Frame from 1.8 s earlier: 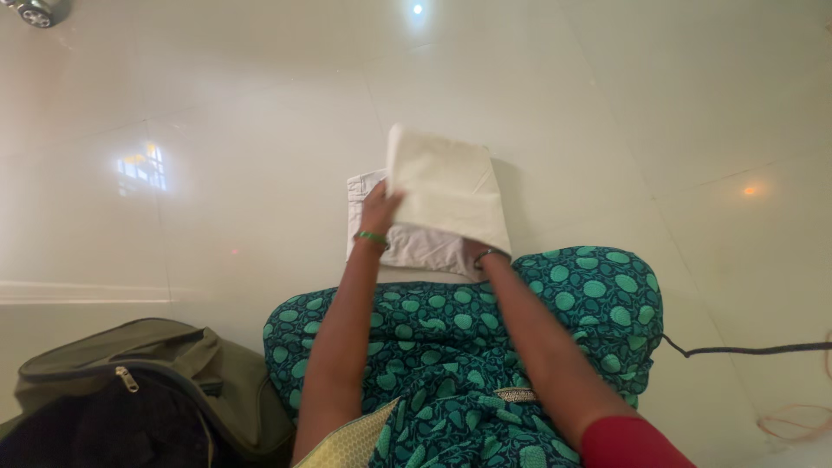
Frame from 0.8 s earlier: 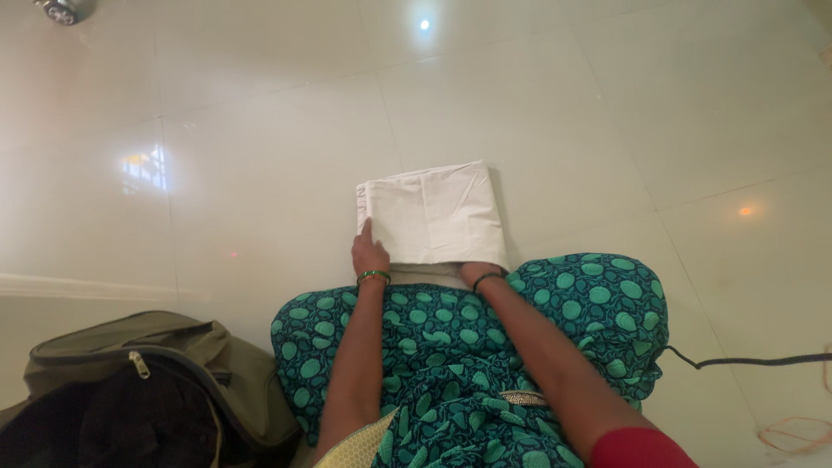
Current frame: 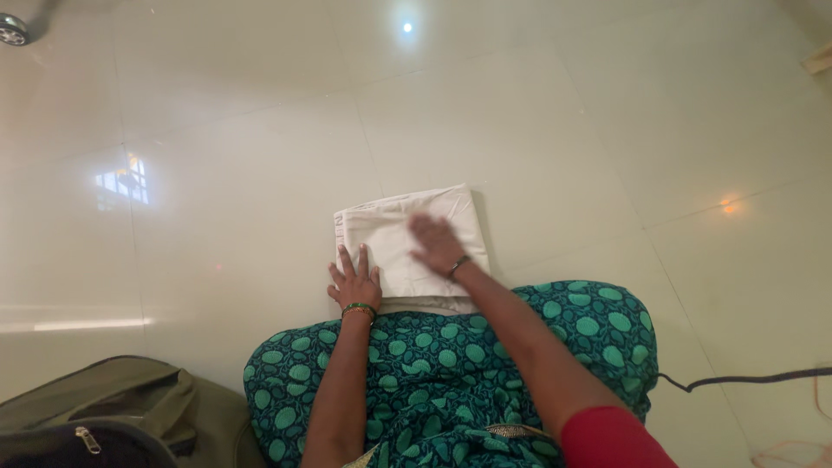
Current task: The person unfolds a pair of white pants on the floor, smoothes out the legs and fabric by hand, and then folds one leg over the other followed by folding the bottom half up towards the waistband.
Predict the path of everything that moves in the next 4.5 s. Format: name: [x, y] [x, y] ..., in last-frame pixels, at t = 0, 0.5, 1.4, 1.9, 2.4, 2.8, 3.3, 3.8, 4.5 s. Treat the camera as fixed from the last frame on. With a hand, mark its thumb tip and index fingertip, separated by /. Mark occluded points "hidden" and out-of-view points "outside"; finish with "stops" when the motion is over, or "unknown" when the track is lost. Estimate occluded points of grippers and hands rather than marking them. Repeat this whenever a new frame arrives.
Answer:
white pants: [408, 250] [411, 248] [418, 257] [420, 251] [420, 251] [420, 251] [419, 251] [432, 250] [463, 215]
left hand: [377, 269]/[362, 245] [377, 269]/[361, 244] [369, 270]/[336, 265] [373, 268]/[343, 270] [370, 261]/[348, 273] [369, 259]/[349, 271] [376, 268]/[353, 276] [379, 251]/[370, 250] [425, 253]/[411, 229]
right hand: [411, 251]/[411, 218] [464, 229]/[481, 205] [478, 263]/[490, 251] [430, 251]/[436, 219] [394, 263]/[392, 229] [434, 221]/[449, 192] [463, 227]/[485, 203] [406, 277]/[406, 250] [505, 222]/[538, 211]

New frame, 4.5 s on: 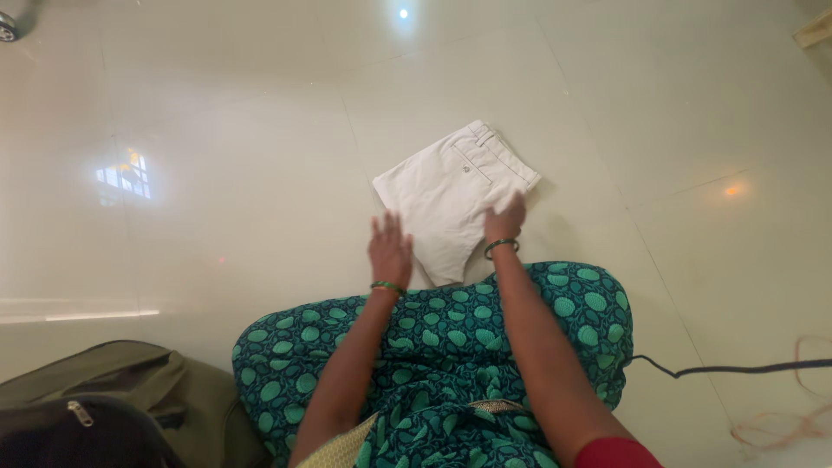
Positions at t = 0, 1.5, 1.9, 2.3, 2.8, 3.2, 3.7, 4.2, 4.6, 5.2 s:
white pants: [449, 198] [451, 192] [453, 186] [401, 218] [386, 222] [409, 209] stops
left hand: [410, 235]/[397, 212] [436, 257]/[426, 229] [345, 214]/[372, 208] [310, 251]/[305, 245] [270, 248]/[237, 227] [329, 265]/[296, 225] [343, 258]/[306, 224] [362, 273]/[318, 231] [361, 275]/[318, 229] [357, 266]/[314, 220]
right hand: [491, 203]/[524, 192] [529, 177]/[533, 171] [399, 221]/[393, 215] [385, 261]/[376, 258] [432, 239]/[432, 211] [545, 151]/[546, 149] [512, 163]/[531, 142] [426, 229]/[427, 196] [516, 174]/[551, 160] [475, 186]/[498, 165]

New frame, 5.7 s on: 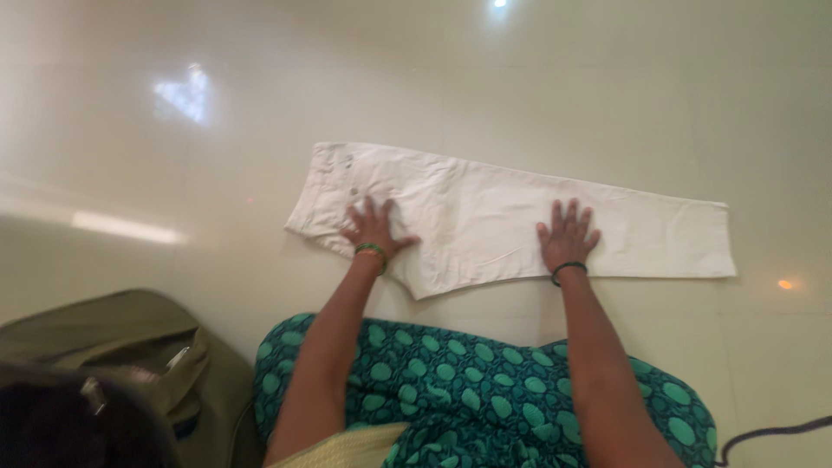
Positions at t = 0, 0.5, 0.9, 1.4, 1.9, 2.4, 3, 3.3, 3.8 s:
white pants: [491, 225] [486, 218] [489, 219] [500, 218] [501, 243] [469, 280] [474, 289] [487, 302] [509, 356]
left hand: [415, 240]/[387, 200] [377, 155]/[385, 128] [374, 149]/[379, 148] [381, 184]/[392, 180] [357, 294]/[357, 288] [319, 352]/[323, 344] [314, 359]/[320, 346] [333, 376]/[340, 366] [387, 414]/[385, 403]
right hand: [540, 226]/[560, 202] [544, 218]/[563, 194] [543, 219]/[563, 195] [572, 206]/[607, 181] [633, 283]/[628, 281] [621, 337]/[623, 337] [662, 325]/[658, 321] [605, 323]/[602, 304] [408, 388]/[403, 374]

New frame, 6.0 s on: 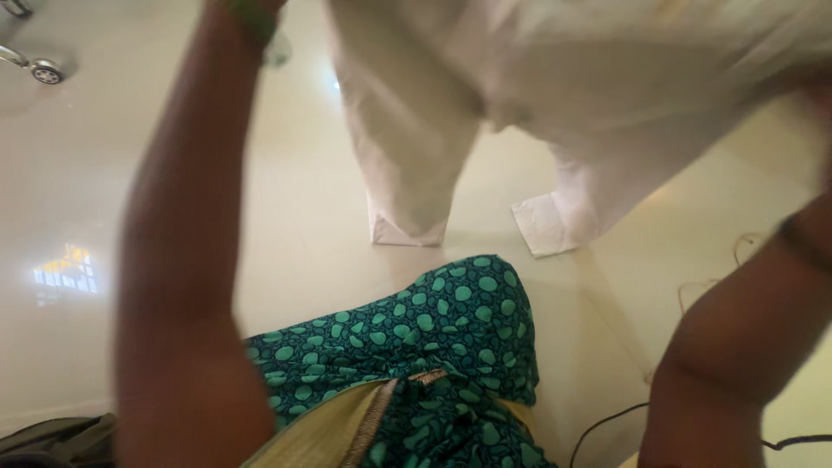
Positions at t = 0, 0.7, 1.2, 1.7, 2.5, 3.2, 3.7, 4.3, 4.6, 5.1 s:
white pants: [520, 85] [463, 200] [603, 44] [408, 161] [388, 164] [337, 216] [329, 210] [326, 209] [332, 215] [331, 219]
left hand: [318, 15]/[311, 9] [368, 106]/[365, 103] [351, 22]/[347, 8] [265, 189]/[257, 184] [348, 245]/[333, 247] [260, 294]/[223, 280] [318, 300]/[277, 273] [320, 302]/[277, 274] [321, 305]/[277, 275] [320, 318]/[274, 277]
right hand: [718, 120]/[723, 91] [599, 139]/[595, 140] unknown

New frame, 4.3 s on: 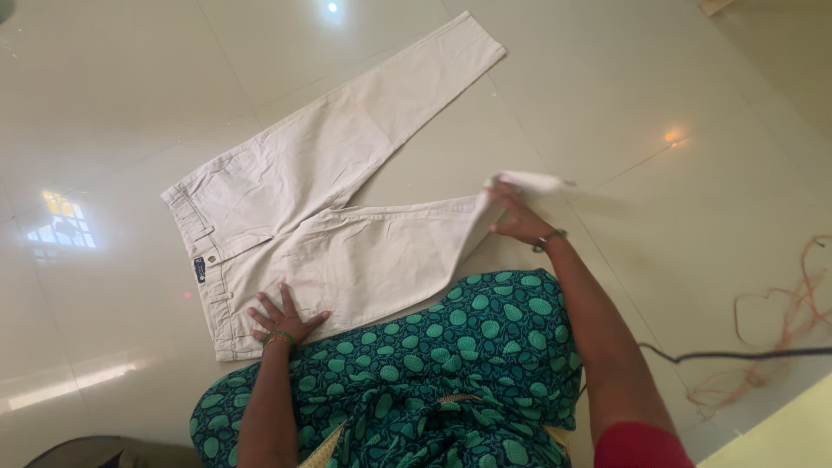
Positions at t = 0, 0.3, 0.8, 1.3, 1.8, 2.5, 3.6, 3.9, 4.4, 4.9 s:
left hand: [330, 317]/[282, 285] [331, 320]/[282, 286] [331, 335]/[279, 290] [326, 353]/[287, 295] [316, 343]/[289, 304] [310, 327]/[255, 288] [343, 321]/[306, 289] [387, 328]/[376, 294] [360, 352]/[364, 321] [322, 329]/[311, 313]
right hand: [492, 228]/[490, 190] [481, 215]/[472, 192] [469, 178]/[474, 157] [572, 228]/[567, 222] [567, 234]/[585, 224] [375, 325]/[350, 287] [568, 226]/[594, 210] [509, 252]/[511, 224] [534, 241]/[547, 216] [505, 234]/[514, 216]

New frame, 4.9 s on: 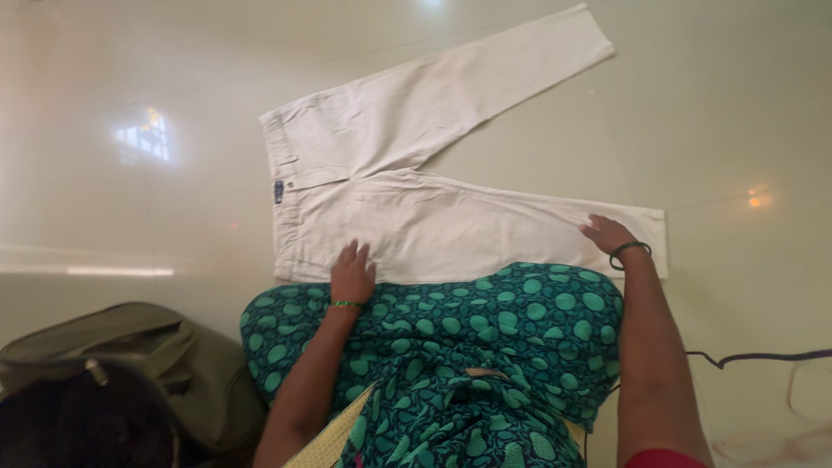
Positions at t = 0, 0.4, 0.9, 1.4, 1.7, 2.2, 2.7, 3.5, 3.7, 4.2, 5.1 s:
white pants: [410, 173] [410, 173] [410, 173] [410, 173] [410, 173] [413, 176] [412, 174] [415, 116] [416, 120] [426, 130] [381, 211]
left hand: [376, 266]/[370, 249] [358, 283]/[362, 261] [346, 267]/[341, 240] [338, 278]/[337, 239] [335, 284]/[336, 238] [322, 282]/[323, 251] [300, 251]/[300, 243] [260, 104]/[236, 81] [260, 158]/[221, 161] [303, 182]/[295, 189] [340, 255]/[319, 224]
right hand: [575, 226]/[587, 212] [490, 254]/[486, 223] [494, 230]/[506, 199] [601, 234]/[622, 216] [607, 279]/[636, 263] [615, 274]/[632, 271] [640, 235]/[650, 231] [604, 18]/[622, 13] [549, 109]/[547, 87] [506, 134]/[499, 121] [567, 180]/[586, 179]

